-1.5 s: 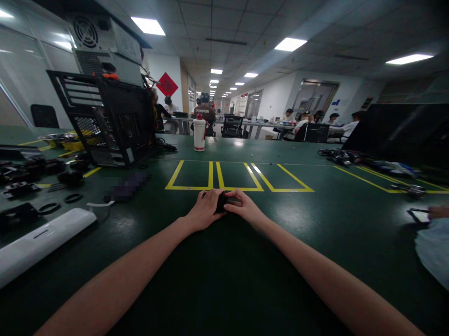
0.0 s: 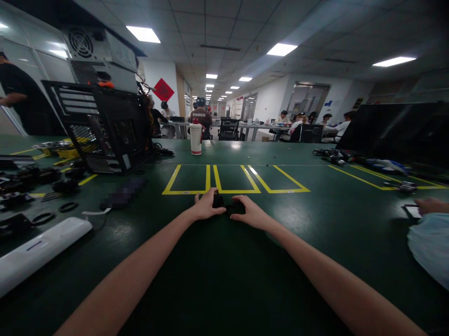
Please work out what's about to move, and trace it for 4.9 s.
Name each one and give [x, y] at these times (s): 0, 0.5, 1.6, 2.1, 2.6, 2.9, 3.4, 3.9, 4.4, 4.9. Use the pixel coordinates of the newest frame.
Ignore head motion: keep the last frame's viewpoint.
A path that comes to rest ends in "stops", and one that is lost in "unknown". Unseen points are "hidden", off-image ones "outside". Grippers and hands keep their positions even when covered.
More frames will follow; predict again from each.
black plastic housing: [217, 200] [217, 204] hidden hidden [102, 305] [207, 206] [211, 194] [212, 198] [213, 205] [213, 206]
black plastic ring: [238, 207] [236, 211] hidden hidden hidden hidden [219, 192] hidden hidden hidden

